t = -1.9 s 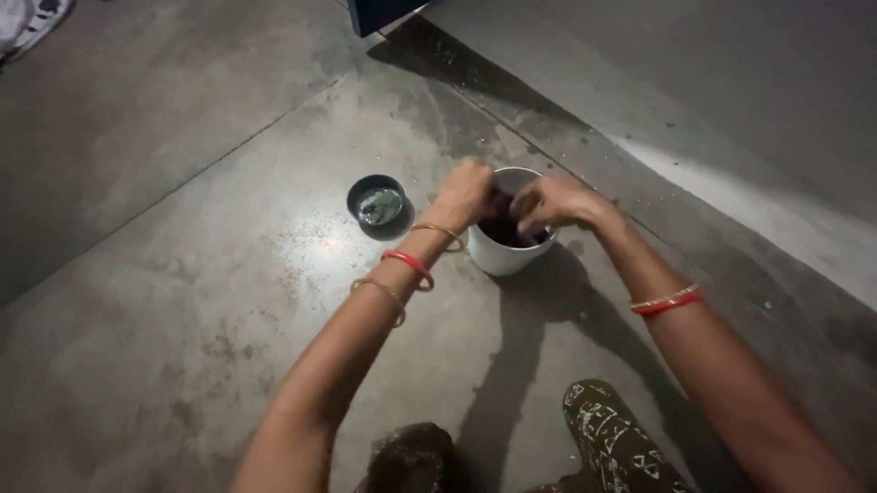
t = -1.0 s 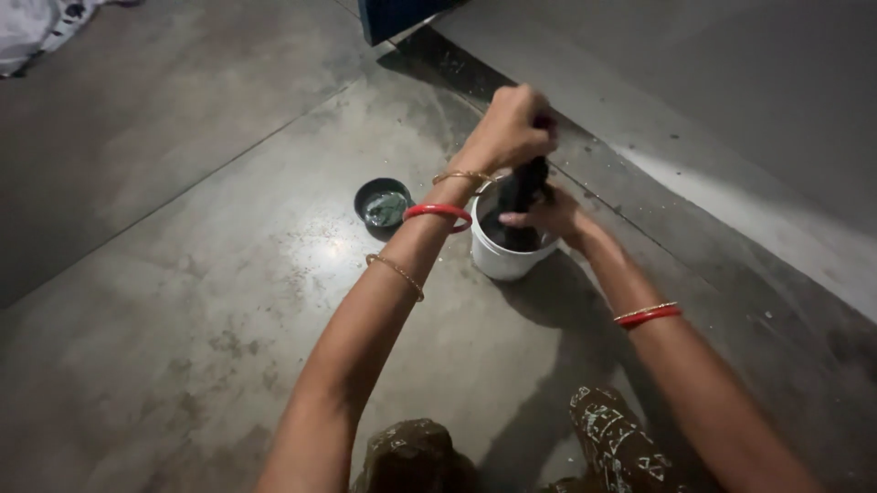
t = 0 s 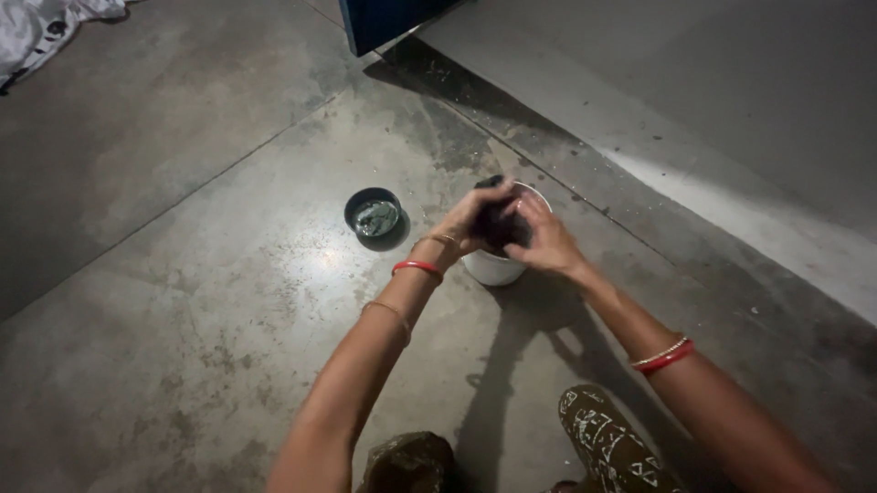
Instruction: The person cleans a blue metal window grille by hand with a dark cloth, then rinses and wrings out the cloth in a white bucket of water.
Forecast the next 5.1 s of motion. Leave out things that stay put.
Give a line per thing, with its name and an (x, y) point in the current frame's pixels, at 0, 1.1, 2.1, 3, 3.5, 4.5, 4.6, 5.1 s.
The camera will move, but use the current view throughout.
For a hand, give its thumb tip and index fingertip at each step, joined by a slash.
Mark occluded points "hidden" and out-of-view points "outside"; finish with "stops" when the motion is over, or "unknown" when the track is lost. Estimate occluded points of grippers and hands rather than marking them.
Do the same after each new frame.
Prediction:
dark cloth: (499, 222) (511, 237) (527, 169) (511, 216) (515, 190) (511, 203) (509, 205) (506, 167)
left hand: (505, 180)/(523, 195) (519, 225)/(504, 219) (528, 188)/(527, 170) (517, 225)/(498, 211) (511, 204)/(509, 173) (507, 211)/(499, 207) (508, 209)/(501, 202) (505, 188)/(500, 174)
right hand: (511, 244)/(509, 206) (518, 218)/(517, 206) (531, 196)/(563, 129) (513, 219)/(515, 193) (509, 211)/(526, 153) (519, 204)/(525, 189) (517, 210)/(524, 192) (535, 211)/(538, 154)

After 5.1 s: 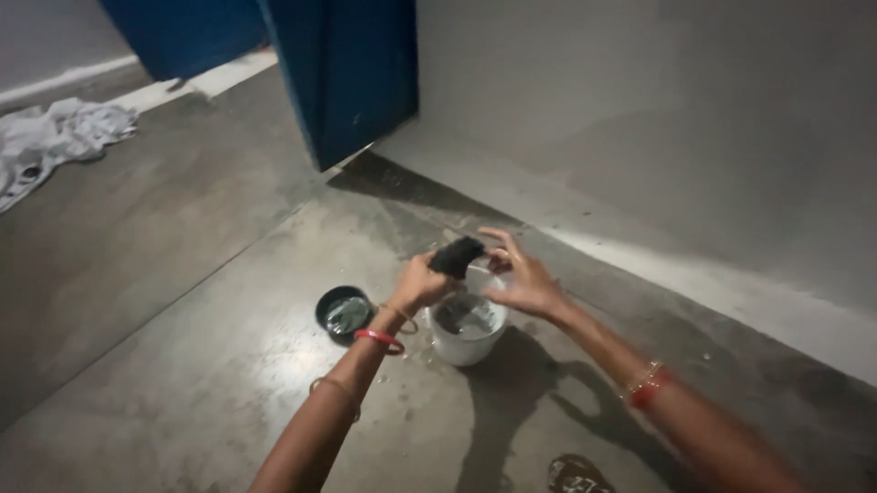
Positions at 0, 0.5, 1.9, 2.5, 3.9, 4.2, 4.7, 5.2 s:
dark cloth: (456, 257) (476, 310) (476, 293) (451, 296) (366, 379) (347, 376) (399, 260) (451, 345)
left hand: (457, 275)/(452, 263) (494, 317)/(485, 319) (490, 295)/(476, 295) (454, 302)/(443, 268) (361, 353)/(361, 292) (358, 299)/(347, 286) (353, 238)/(341, 228) (387, 382)/(402, 359)
right hand: (486, 293)/(480, 245) (482, 283)/(474, 274) (493, 287)/(480, 279) (474, 309)/(462, 276) (354, 275)/(352, 277) (381, 313)/(364, 278) (466, 179)/(463, 162) (618, 335)/(582, 323)

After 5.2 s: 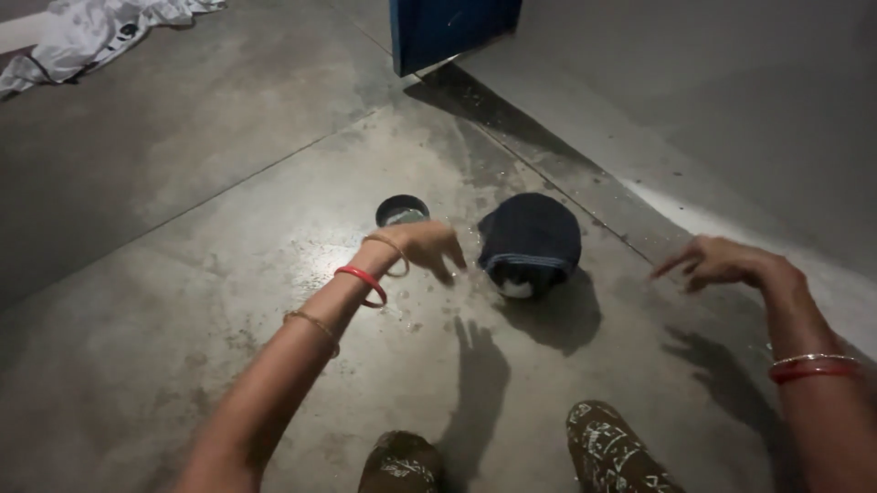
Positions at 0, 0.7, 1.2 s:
left hand: (446, 282)/(463, 264) (524, 189)/(525, 189) (542, 215)/(539, 217)
right hand: (692, 291)/(653, 273) (574, 211)/(552, 188) (534, 187)/(540, 196)

